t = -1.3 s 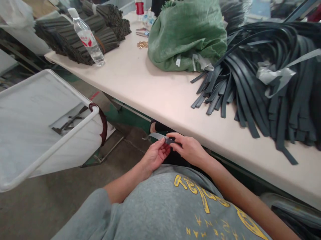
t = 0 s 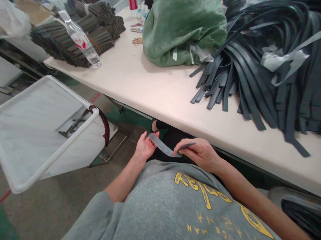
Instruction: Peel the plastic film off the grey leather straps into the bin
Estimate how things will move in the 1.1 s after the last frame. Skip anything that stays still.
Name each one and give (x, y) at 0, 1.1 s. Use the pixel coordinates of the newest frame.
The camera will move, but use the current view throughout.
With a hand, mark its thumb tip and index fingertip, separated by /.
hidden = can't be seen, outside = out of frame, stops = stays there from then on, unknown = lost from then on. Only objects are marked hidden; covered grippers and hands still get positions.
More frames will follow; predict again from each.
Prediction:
grey leather strap: (166, 149) (181, 173)
clear plastic film sleeve: (160, 145) (180, 171)
left hand: (147, 133)/(155, 132) (183, 150)/(185, 153)
right hand: (177, 149)/(173, 154) (253, 116)/(242, 112)

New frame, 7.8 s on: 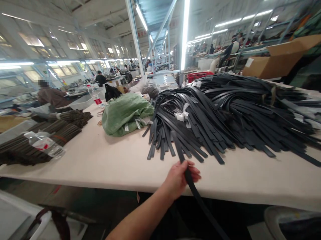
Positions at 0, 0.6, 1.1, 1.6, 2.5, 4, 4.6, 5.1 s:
grey leather strap: (200, 200) (262, 216) (272, 234) (232, 215) (224, 183) (154, 221) (143, 212) (136, 208)
clear plastic film sleeve: hidden hidden (187, 125) (190, 153) (191, 175) (124, 204) (127, 201) (116, 206)
left hand: (186, 160)/(192, 164) (200, 144)/(195, 140) (188, 127)/(189, 130) (191, 172)/(190, 161) (197, 205)/(198, 202) (124, 201)/(126, 204) (131, 203)/(135, 201) (131, 205)/(134, 201)

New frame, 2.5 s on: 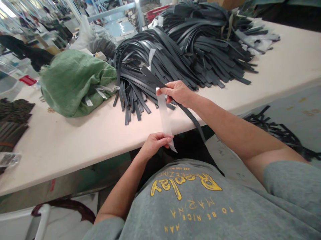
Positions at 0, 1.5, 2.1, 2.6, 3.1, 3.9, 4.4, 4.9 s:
grey leather strap: (191, 116) (144, 164) (135, 163) (128, 163) (126, 161) (127, 162) (132, 167) (122, 169)
clear plastic film sleeve: (165, 120) (117, 165) (119, 162) (110, 169) (110, 171) (118, 166) (123, 164) (118, 169)
left hand: (173, 139)/(174, 137) (116, 164)/(119, 164) (123, 161)/(126, 159) (123, 163)/(125, 159) (118, 164)/(119, 160) (123, 161)/(124, 158) (123, 162)/(124, 159) (126, 166)/(127, 163)
right hand: (157, 89)/(157, 94) (148, 165)/(157, 171) (137, 164)/(145, 169) (131, 162)/(124, 157) (129, 160)/(122, 152) (133, 164)/(123, 160) (146, 172)/(140, 178) (125, 173)/(125, 177)

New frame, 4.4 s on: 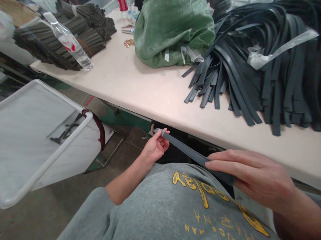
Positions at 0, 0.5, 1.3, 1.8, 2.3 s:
grey leather strap: (178, 144) (165, 137) (145, 158) (173, 172) (231, 192)
clear plastic film sleeve: (160, 132) (161, 134) (140, 152) (172, 171) (229, 191)
left hand: (160, 131)/(164, 130) (164, 137)/(168, 135) (127, 123)/(129, 119) (171, 144)/(174, 142) unknown
right hand: (218, 167)/(204, 165) (172, 144)/(168, 146) (187, 146)/(180, 150) (230, 99)/(212, 99) (270, 122)/(247, 115)

